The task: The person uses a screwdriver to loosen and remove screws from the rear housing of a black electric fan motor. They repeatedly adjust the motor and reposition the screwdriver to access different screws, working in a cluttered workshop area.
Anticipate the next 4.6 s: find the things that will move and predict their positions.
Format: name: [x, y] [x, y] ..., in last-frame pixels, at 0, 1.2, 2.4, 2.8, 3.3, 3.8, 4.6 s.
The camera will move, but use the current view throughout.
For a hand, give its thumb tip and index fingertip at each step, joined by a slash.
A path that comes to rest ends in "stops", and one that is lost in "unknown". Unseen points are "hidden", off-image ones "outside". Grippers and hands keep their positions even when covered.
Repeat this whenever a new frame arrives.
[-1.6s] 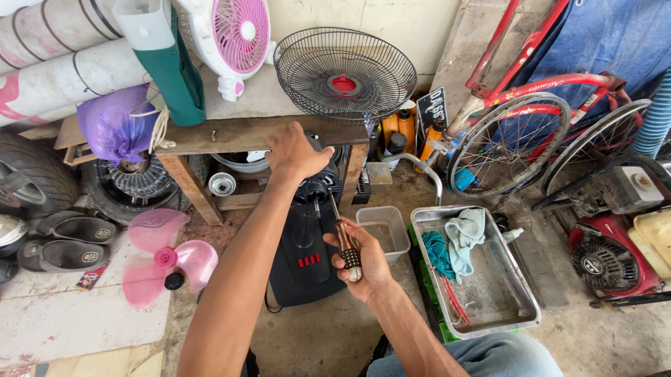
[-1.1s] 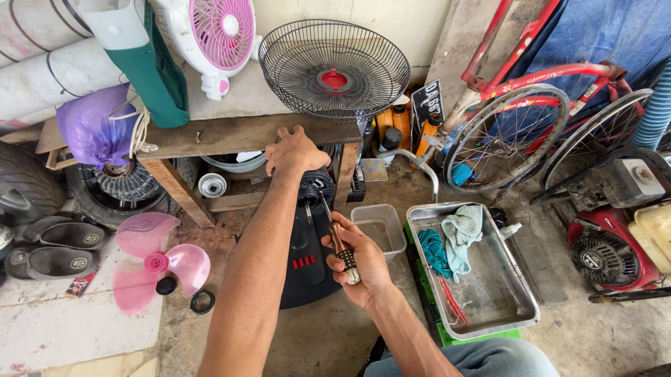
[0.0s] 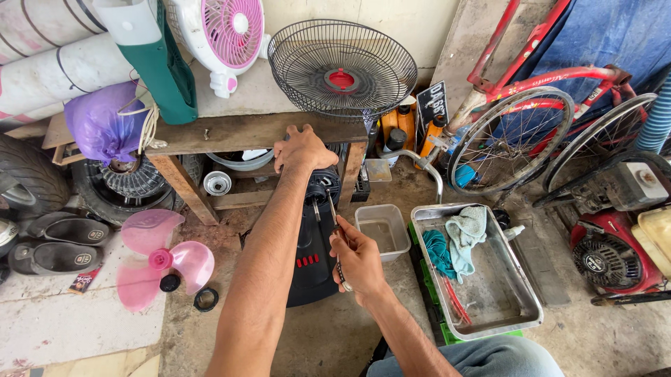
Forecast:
black electric fan with motor housing: [321, 178] [308, 173] stops
left hand: [330, 167]/[306, 132] [343, 217]/[340, 233] [333, 211]/[337, 217] [330, 206]/[343, 208] [329, 208]/[340, 210] [337, 205]/[338, 216] [336, 205]/[338, 217]
right hand: [333, 239]/[338, 220] [339, 234]/[349, 223] [340, 232]/[343, 243] [349, 228]/[337, 241] [350, 227]/[335, 240] [344, 230]/[340, 240] [339, 228]/[334, 236]

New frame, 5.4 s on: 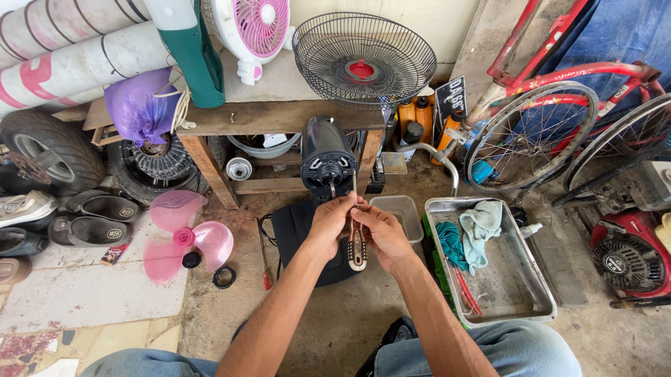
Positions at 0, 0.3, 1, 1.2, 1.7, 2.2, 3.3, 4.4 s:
screwdriver with dotted grip: [356, 242] [340, 241] [343, 257] [346, 252] [345, 249] [346, 249] [342, 241] [346, 245]
metal screwdriver shaft: [354, 183] [343, 179] [347, 200] [347, 194] stops
left hand: [353, 194]/[362, 204] [338, 189]/[349, 201] [348, 218]/[355, 216] [350, 213]/[357, 209] [348, 209]/[355, 203] [349, 210]/[355, 203] [346, 200]/[347, 210] [348, 204]/[349, 215]
right hand: [356, 210]/[352, 209] [351, 208]/[352, 208] [355, 187]/[351, 172] [356, 195]/[350, 173] stops

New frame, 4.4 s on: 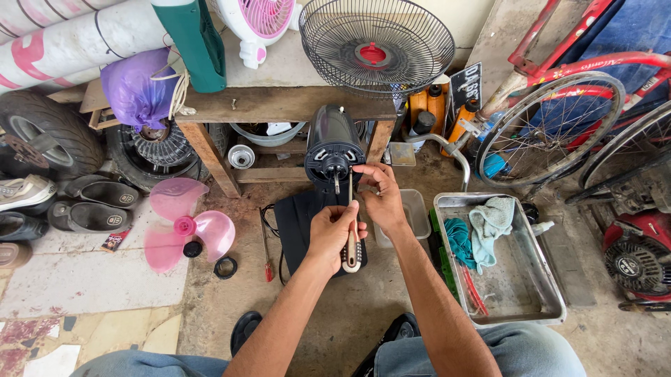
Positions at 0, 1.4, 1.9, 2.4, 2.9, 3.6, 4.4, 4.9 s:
left hand: [353, 201]/[354, 212] [353, 203]/[351, 220] [348, 203]/[352, 221] [346, 204]/[353, 224] [345, 203]/[353, 221] [348, 204]/[346, 218] stops
right hand: [362, 195]/[354, 171] [363, 194]/[354, 171] [361, 190]/[355, 171] [363, 189]/[355, 170] [359, 188]/[356, 170] [360, 189]/[356, 172] [353, 183]/[358, 171] [353, 181]/[357, 171]

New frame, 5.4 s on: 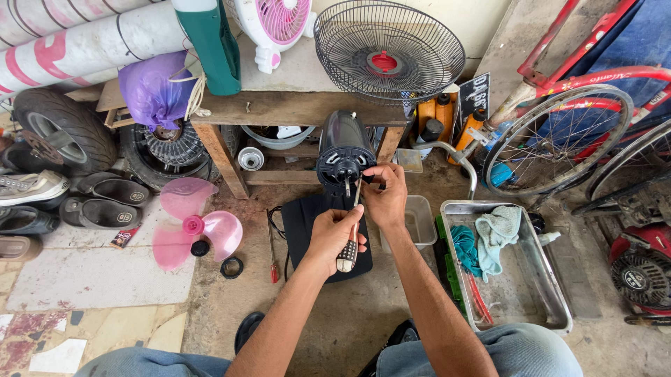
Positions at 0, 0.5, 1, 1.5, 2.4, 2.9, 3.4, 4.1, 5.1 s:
screwdriver with dotted grip: [348, 244] [344, 240] [344, 238] [348, 238] [353, 239] [355, 243] [348, 247] [337, 235] [296, 225]
metal screwdriver shaft: [359, 192] [357, 190] [356, 189] [358, 190] [359, 190] [358, 193] [357, 194] [355, 190] [310, 149]
left hand: [359, 204]/[354, 219] [345, 198]/[356, 215] [351, 198]/[350, 214] [349, 201]/[356, 216] [358, 201]/[357, 217] [363, 203]/[360, 223] [360, 214]/[351, 225] [341, 199]/[359, 218] [295, 173]/[319, 193]

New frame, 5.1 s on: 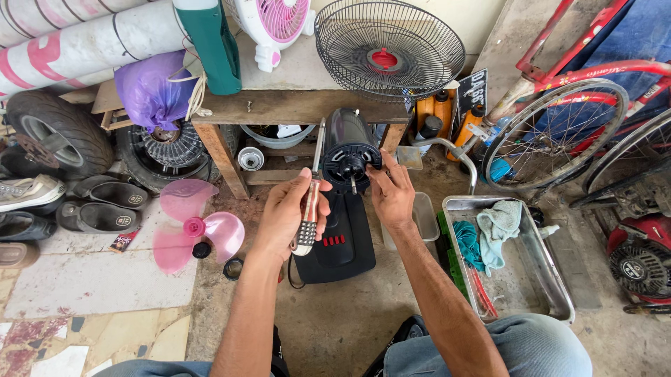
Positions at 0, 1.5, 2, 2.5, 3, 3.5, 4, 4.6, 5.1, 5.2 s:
screwdriver with dotted grip: [307, 223] [311, 225] [306, 183] [329, 146] [329, 147] [329, 147] [329, 146] [325, 154] [240, 144] [229, 141]
metal screwdriver shaft: [319, 147] [309, 171] [307, 127] [345, 105] [345, 107] [344, 108] [345, 107] [339, 121] [254, 102] [239, 100]
small metal screw: hidden hidden hidden hidden hidden hidden hidden [364, 170] [280, 164] [268, 146]
left hand: [305, 170]/[328, 191] [304, 191]/[320, 201] [315, 152]/[312, 159] [351, 142]/[338, 129] [350, 145]/[338, 136] [350, 146]/[337, 136] [351, 146]/[338, 136] [340, 150]/[326, 142] [252, 133]/[244, 129] [239, 132]/[233, 130]
right hand: [376, 176]/[369, 169] [371, 174]/[371, 168] [368, 175]/[371, 166] [371, 179]/[375, 173] [372, 176]/[373, 172] [373, 176]/[371, 171] [372, 175]/[373, 170] [367, 173]/[371, 163] [290, 165]/[291, 157] [278, 149]/[280, 145]

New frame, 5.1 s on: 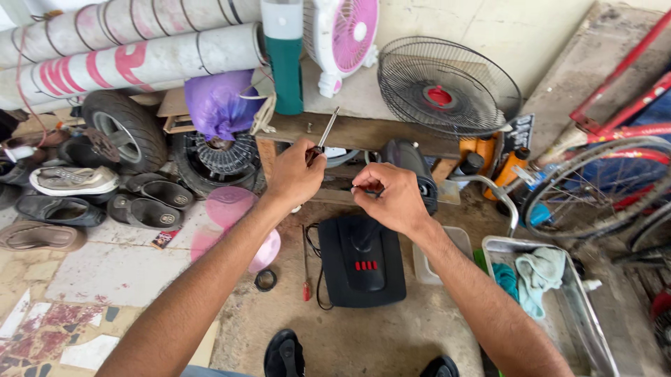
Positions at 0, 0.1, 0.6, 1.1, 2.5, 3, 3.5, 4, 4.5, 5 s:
screwdriver with dotted grip: [309, 164] [297, 160] [280, 156] [282, 154] [385, 278] [386, 235] [399, 242] [421, 244] [459, 250] [440, 244]
metal screwdriver shaft: [328, 128] [313, 125] [291, 127] [295, 126] [504, 214] [439, 231] [428, 243] [459, 241] [486, 199] [452, 196]
small metal screw: [353, 190] [341, 171] [317, 137] [321, 136] [327, 134] stops
left hand: [322, 156]/[314, 151] [309, 154]/[302, 150] [288, 150]/[283, 146] [292, 149]/[287, 145] [416, 262]/[412, 267] [406, 243]/[408, 225] [408, 253]/[416, 232] [441, 256]/[428, 232] [443, 233]/[418, 213] [410, 208]/[385, 169]
right hand: [357, 190]/[360, 184] [345, 174]/[348, 170] [324, 142]/[323, 137] [326, 142]/[326, 132] [512, 208]/[495, 210] [443, 242]/[435, 225] [437, 252]/[427, 237] [469, 237]/[469, 225] [481, 209]/[463, 207] [427, 200]/[428, 196]

